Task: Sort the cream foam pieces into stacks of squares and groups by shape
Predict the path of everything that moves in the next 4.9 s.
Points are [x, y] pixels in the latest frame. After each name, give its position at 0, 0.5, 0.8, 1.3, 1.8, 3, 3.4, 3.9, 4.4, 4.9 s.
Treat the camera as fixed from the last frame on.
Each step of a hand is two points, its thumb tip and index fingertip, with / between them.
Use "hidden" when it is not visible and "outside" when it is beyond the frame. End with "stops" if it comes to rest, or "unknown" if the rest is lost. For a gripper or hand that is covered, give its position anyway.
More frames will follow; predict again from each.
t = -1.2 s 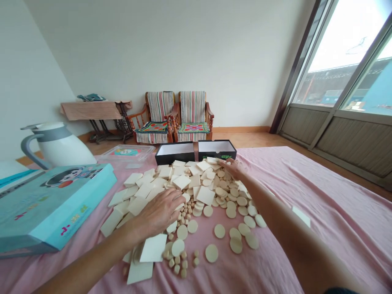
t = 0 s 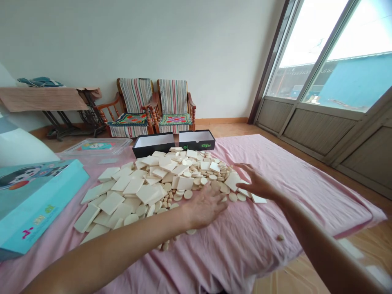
pile of cream foam pieces: [164, 186] [166, 187] [157, 190] [159, 188] [155, 189] [157, 184] [158, 190] [158, 189] [163, 188] [162, 193]
cream foam square: hidden hidden hidden hidden hidden [220, 189] [218, 199] stops
left hand: [223, 213]/[228, 207] [181, 226]/[193, 208] [174, 253]/[194, 237] [163, 218]/[179, 207] [183, 233]/[193, 209] [216, 190]/[217, 181] [193, 186]/[194, 182] [194, 192]/[199, 180] [191, 232]/[198, 203] [202, 232]/[208, 201]
right hand: [240, 188]/[236, 176] [270, 231]/[270, 233] [207, 191]/[204, 191] [218, 164]/[220, 161] [187, 170]/[193, 166] [224, 195]/[213, 183] [249, 169]/[252, 163] [232, 176]/[230, 174] [193, 184]/[191, 170] [188, 176]/[192, 167]

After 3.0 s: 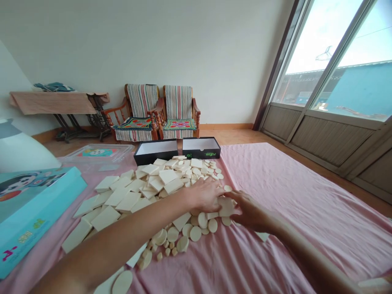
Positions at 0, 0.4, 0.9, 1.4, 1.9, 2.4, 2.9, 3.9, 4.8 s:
pile of cream foam pieces: [156, 200] [157, 207] [157, 208] [163, 203] [163, 210] [174, 209] [171, 206] [170, 211] [166, 209]
cream foam square: hidden hidden hidden hidden hidden [206, 186] [213, 174] [226, 187] [228, 165]
cream foam square: [227, 207] [224, 219] stops
cream foam square: hidden hidden hidden [211, 242] [211, 242] [211, 242] [225, 241] hidden [201, 239]
left hand: [222, 209]/[223, 197] [196, 203]/[197, 198] [197, 212]/[204, 196] [194, 264]/[202, 227] [206, 262]/[214, 222] [213, 253]/[227, 224] [220, 251]/[237, 229] [215, 218]/[212, 188] [202, 211]/[205, 196]
right hand: [232, 215]/[219, 199] [258, 182]/[261, 175] [240, 191]/[237, 187] [196, 200]/[194, 183] [192, 190]/[196, 179] [210, 187]/[206, 178] [209, 181]/[208, 172] [220, 194]/[219, 183] [225, 171]/[224, 163]

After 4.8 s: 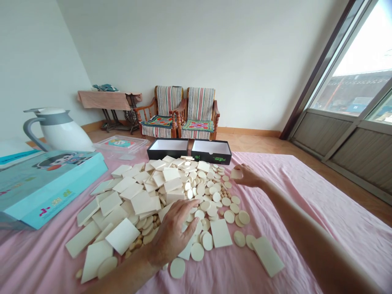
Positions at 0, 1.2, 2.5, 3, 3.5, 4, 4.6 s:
cream foam square: [268, 256] [268, 256] [239, 173] [238, 173] [238, 173] hidden hidden
cream foam square: [220, 233] [220, 233] [220, 233] [220, 233] [221, 233] [240, 171] [237, 170]
left hand: [194, 217]/[200, 203] [196, 217]/[201, 206] [194, 217]/[201, 209] [194, 216]/[200, 208] [194, 216]/[201, 209] [195, 216]/[200, 209] [186, 216]/[198, 211]
right hand: [233, 180]/[234, 171] [258, 219]/[248, 209] [239, 179]/[235, 170] [233, 192]/[227, 184] [228, 247]/[218, 224] [240, 179]/[238, 168] [229, 175]/[227, 161]

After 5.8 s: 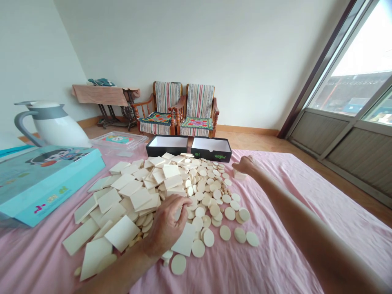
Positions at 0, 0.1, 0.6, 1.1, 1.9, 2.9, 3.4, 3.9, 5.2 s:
cream foam square: hidden hidden hidden hidden hidden [246, 172] [240, 168] hidden [237, 169]
left hand: [185, 205]/[192, 205] [185, 205]/[192, 205] [184, 205]/[191, 206] [175, 212]/[186, 215] [183, 205]/[190, 200] stops
right hand: [234, 164]/[240, 164] [234, 165]/[240, 164] [233, 163]/[240, 163] [188, 179]/[184, 168] [223, 177]/[221, 178] [248, 180]/[243, 168] [241, 174]/[235, 161] unknown

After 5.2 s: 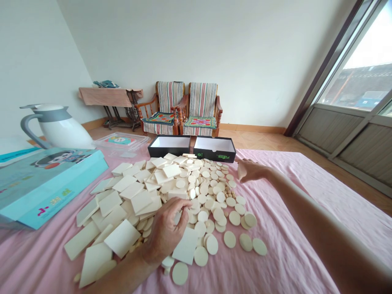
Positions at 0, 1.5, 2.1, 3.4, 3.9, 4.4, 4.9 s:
cream foam square: [242, 170] [269, 167] [257, 174] [257, 177] [259, 176] stops
right hand: [240, 179]/[232, 159] [266, 171]/[270, 163] [259, 181]/[253, 171] [266, 173]/[264, 167] [256, 183]/[251, 170] [258, 177]/[254, 166] [213, 222]/[208, 211]

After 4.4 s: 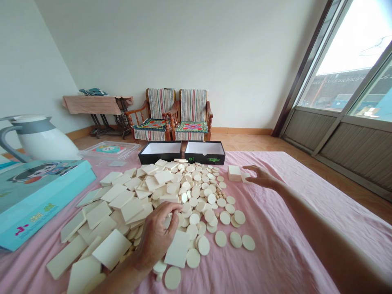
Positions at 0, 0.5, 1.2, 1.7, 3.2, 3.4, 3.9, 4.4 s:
cream foam square: [178, 248] [178, 248] [182, 240] [249, 171] hidden [246, 178] [246, 178] hidden
cream foam square: hidden hidden hidden hidden [170, 205] [170, 205] [168, 202] [226, 193]
left hand: [176, 212]/[182, 210] [172, 208]/[179, 206] [173, 208]/[179, 206] [173, 208]/[179, 206] [164, 202]/[171, 199] [156, 196]/[162, 193] [160, 199]/[167, 190] [163, 200]/[169, 193]
right hand: [247, 177]/[243, 168] [203, 223]/[198, 213] [190, 252]/[187, 233] [253, 176]/[248, 169] [233, 170]/[230, 159] [207, 184]/[201, 176] [178, 205]/[175, 200] [228, 186]/[223, 185]

